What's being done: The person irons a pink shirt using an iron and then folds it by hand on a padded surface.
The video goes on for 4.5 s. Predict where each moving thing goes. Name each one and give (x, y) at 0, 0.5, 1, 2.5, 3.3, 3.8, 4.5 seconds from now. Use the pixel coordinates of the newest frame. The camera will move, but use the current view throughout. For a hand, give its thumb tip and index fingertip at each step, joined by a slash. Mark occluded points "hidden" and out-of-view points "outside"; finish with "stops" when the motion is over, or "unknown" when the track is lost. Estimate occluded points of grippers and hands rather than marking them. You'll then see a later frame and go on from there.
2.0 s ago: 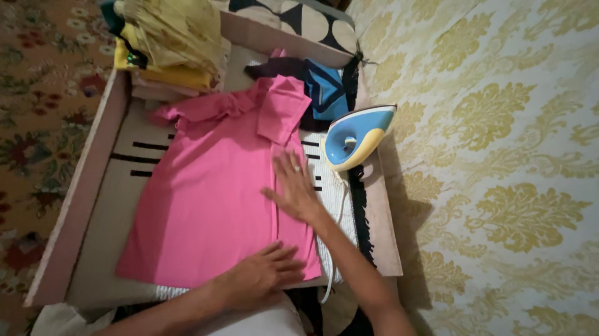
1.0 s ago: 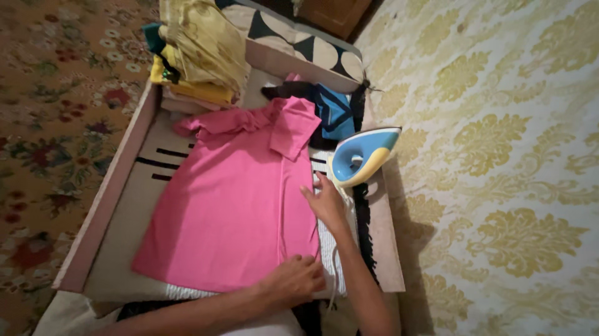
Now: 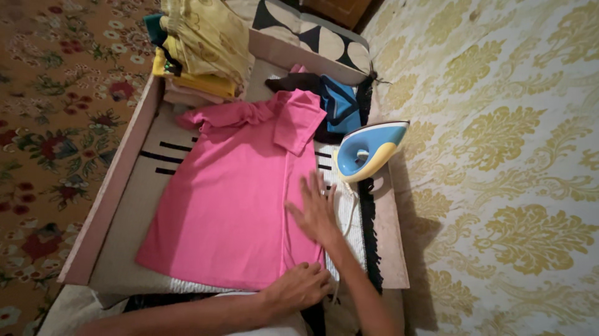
pink T-shirt: (245, 193) (245, 195) (246, 193) (264, 190) (271, 174) (275, 177) (279, 174)
left hand: (319, 293)/(323, 287) (314, 308)/(322, 304) (304, 313)/(315, 309) (199, 254)/(197, 227) (226, 260)/(228, 229) (248, 252)/(264, 221) (239, 271)/(229, 238)
right hand: (287, 203)/(304, 174) (285, 231)/(300, 201) (278, 218)/(296, 183) (279, 94)/(274, 84) (268, 59)/(268, 51) (296, 61)/(311, 49) (308, 238)/(328, 215)

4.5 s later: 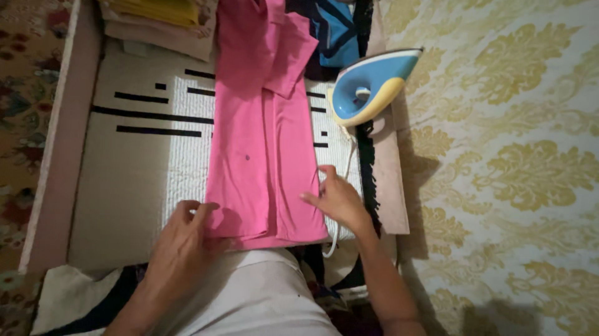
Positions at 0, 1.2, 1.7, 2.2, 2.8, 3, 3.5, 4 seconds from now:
pink T-shirt: (265, 126) (267, 145) (263, 145) (263, 144) (264, 145) (264, 144) (266, 146) (265, 150)
left hand: (230, 242)/(214, 208) (245, 257)/(254, 239) (233, 262)/(245, 243) (244, 254)/(244, 246) (252, 268)/(247, 236) (260, 232)/(251, 192) (267, 110)/(254, 74) (274, 121)/(268, 89)
right hand: (304, 196)/(324, 168) (261, 47)/(270, 36) (256, 20)/(243, 21) (276, 12)/(286, 10) (290, 34)/(295, 28) (281, 50)/(295, 41) (296, 62)/(307, 37) (268, 64)/(280, 31)

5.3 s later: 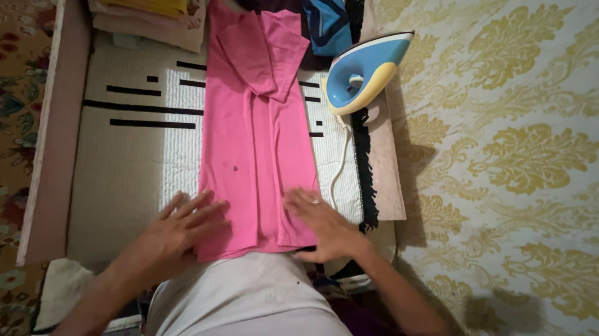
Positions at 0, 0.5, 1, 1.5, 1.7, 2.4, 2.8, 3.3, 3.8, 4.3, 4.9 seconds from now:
left hand: (199, 255)/(232, 223) (245, 257)/(243, 233) (256, 246)/(257, 235) (243, 246)/(249, 223) (225, 251)/(225, 223) (231, 254)/(232, 237) (248, 252)/(250, 235) (265, 247)/(270, 237) (241, 245)/(248, 226) (250, 254)/(262, 236) (218, 249)/(236, 232)
right hand: (296, 258)/(283, 200) (289, 252)/(294, 224) (293, 240)/(295, 234) (280, 208)/(285, 181) (254, 156)/(271, 122) (240, 198)/(263, 130) (241, 142)/(240, 111) (213, 137)/(202, 84) (272, 189)/(255, 162) (269, 255)/(254, 206) (317, 241)/(307, 228)

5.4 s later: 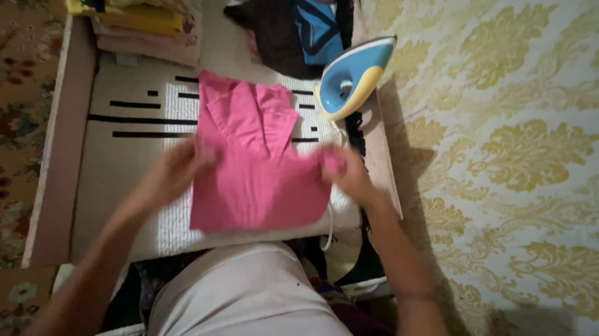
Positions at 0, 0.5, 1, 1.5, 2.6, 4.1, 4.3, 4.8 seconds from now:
pink T-shirt: (255, 163) (248, 133) (246, 130) (246, 135) (247, 134) (250, 130) (249, 140) (247, 133)
left hand: (211, 153)/(216, 155) (207, 78)/(192, 76) (211, 160)/(184, 136) (193, 180)/(186, 170) (235, 112)/(230, 86) (200, 70)/(197, 68) (208, 84)/(198, 79) (208, 86)/(191, 68)
right hand: (324, 167)/(316, 152) (292, 97)/(306, 81) (289, 156)/(311, 133) (301, 180)/(308, 159) (260, 109)/(275, 83) (304, 89)/(305, 89) (296, 90)/(305, 88) (297, 88)/(310, 76)

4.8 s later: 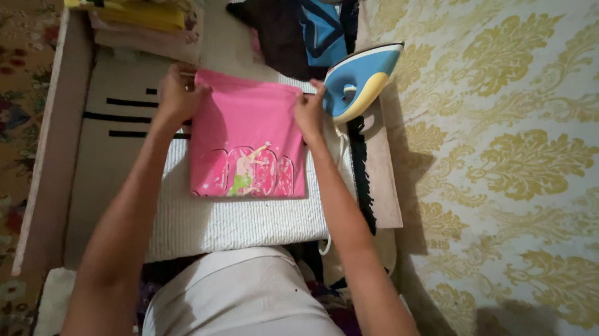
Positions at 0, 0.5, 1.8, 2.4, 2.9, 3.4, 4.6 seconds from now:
left hand: (208, 87)/(191, 68) (240, 116)/(232, 93) (244, 107)/(225, 79) (229, 177)/(201, 145) (226, 164)/(210, 135) (235, 123)/(212, 90) (244, 169)/(227, 136)
right hand: (299, 92)/(313, 80) (270, 114)/(285, 88) (253, 110)/(270, 83) (222, 175)/(210, 144) (241, 127)/(256, 97) (261, 132)/(282, 104) (257, 183)/(272, 150)

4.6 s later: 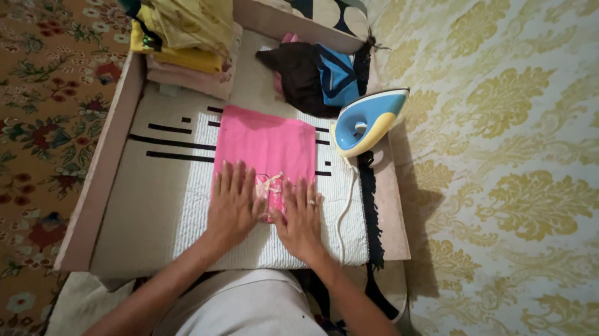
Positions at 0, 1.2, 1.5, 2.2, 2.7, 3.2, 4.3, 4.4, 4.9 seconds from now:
pink T-shirt: (266, 164) (274, 148) (287, 140) (264, 163) (248, 158) (242, 160) (248, 167) (255, 167) (270, 171)
left hand: (261, 194)/(249, 164) (258, 106)/(259, 90) (253, 151)/(262, 150) (210, 165)/(220, 165) (203, 199)/(196, 182) (184, 192)/(183, 184) (211, 179)/(192, 178) (214, 158)/(200, 156) (229, 141)/(223, 136)
right hand: (273, 208)/(288, 179) (310, 127)/(317, 106) (313, 186)/(315, 168) (300, 154)/(306, 148) (292, 195)/(303, 182) (290, 200)/(305, 185) (288, 153)/(297, 149) (298, 164)/(306, 161) (310, 153)/(312, 152)

